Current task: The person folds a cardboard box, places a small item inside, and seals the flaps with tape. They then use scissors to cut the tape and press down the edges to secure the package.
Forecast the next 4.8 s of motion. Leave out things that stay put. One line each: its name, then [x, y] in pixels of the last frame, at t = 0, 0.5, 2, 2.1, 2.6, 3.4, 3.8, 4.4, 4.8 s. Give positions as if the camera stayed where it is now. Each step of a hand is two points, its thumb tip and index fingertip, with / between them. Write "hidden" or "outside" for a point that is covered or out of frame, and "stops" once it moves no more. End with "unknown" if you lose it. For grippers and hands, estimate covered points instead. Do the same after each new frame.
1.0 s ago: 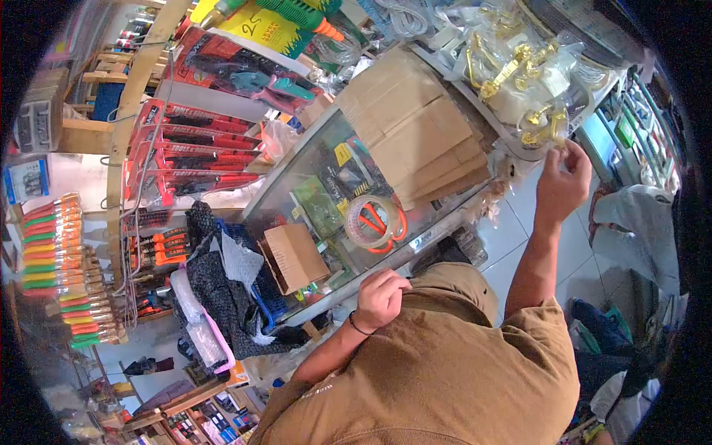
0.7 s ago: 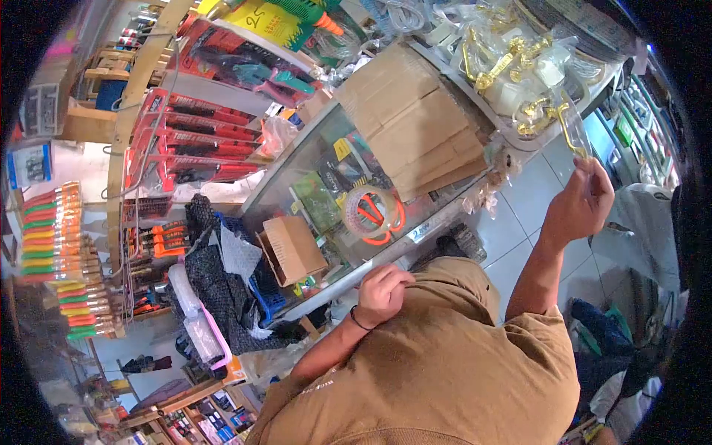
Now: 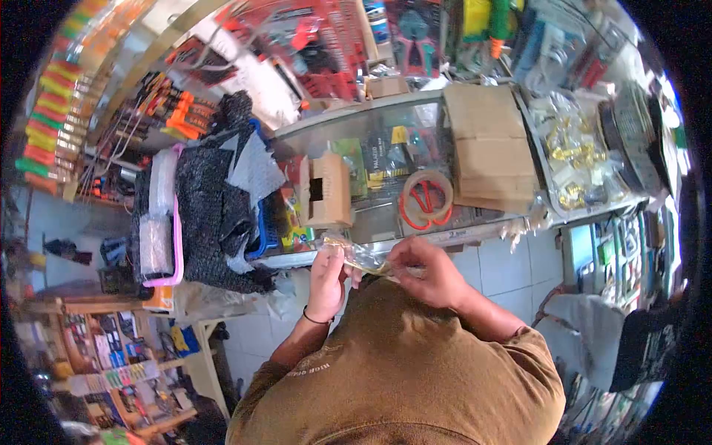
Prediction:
gold metal handle in clear plastic bag: [356, 255] [347, 238] [318, 196] [318, 187] [315, 177] [305, 201] [299, 216] hidden hidden
small brown cardboard box: [327, 191] [327, 191] [322, 182] [322, 184] [313, 183] [316, 183] [307, 209] [314, 204] [313, 203]
left hand: [335, 247]/[350, 248] [298, 227]/[277, 213] [325, 223]/[311, 202] [322, 223]/[309, 203] [315, 235]/[312, 229] [318, 234]/[313, 226] [306, 242]/[299, 235] [309, 229]/[285, 208] [317, 233]/[305, 214]
right hand: [396, 274]/[394, 257] [341, 264]/[344, 271] [332, 211]/[343, 203] [331, 197]/[340, 193] [331, 195]/[337, 191] [335, 215]/[336, 199] [310, 206]/[311, 195] [326, 195]/[330, 189] [320, 202]/[320, 193]

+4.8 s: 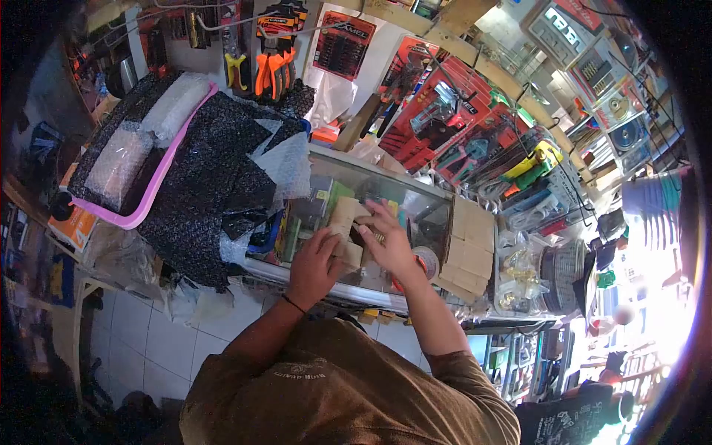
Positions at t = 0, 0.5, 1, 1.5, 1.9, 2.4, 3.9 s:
small brown cardboard box: [350, 231] [351, 230] [351, 225] [353, 238] [358, 239] [360, 236] [364, 213]
roll of packing tape: [424, 263] [424, 263] [424, 263] [424, 263] [424, 263] [424, 263] [361, 296]
left hand: [338, 259]/[337, 237] [354, 273]/[350, 236] [344, 248]/[330, 227] [310, 237]/[331, 238] [328, 268]/[326, 265] [329, 277]/[334, 272] [354, 281]/[352, 273]
right hand: [360, 235]/[360, 227] [365, 240]/[368, 218] [373, 266]/[378, 246] [352, 284]/[357, 266] [367, 275]/[366, 265] [346, 269]/[367, 249] [358, 298]/[362, 294]

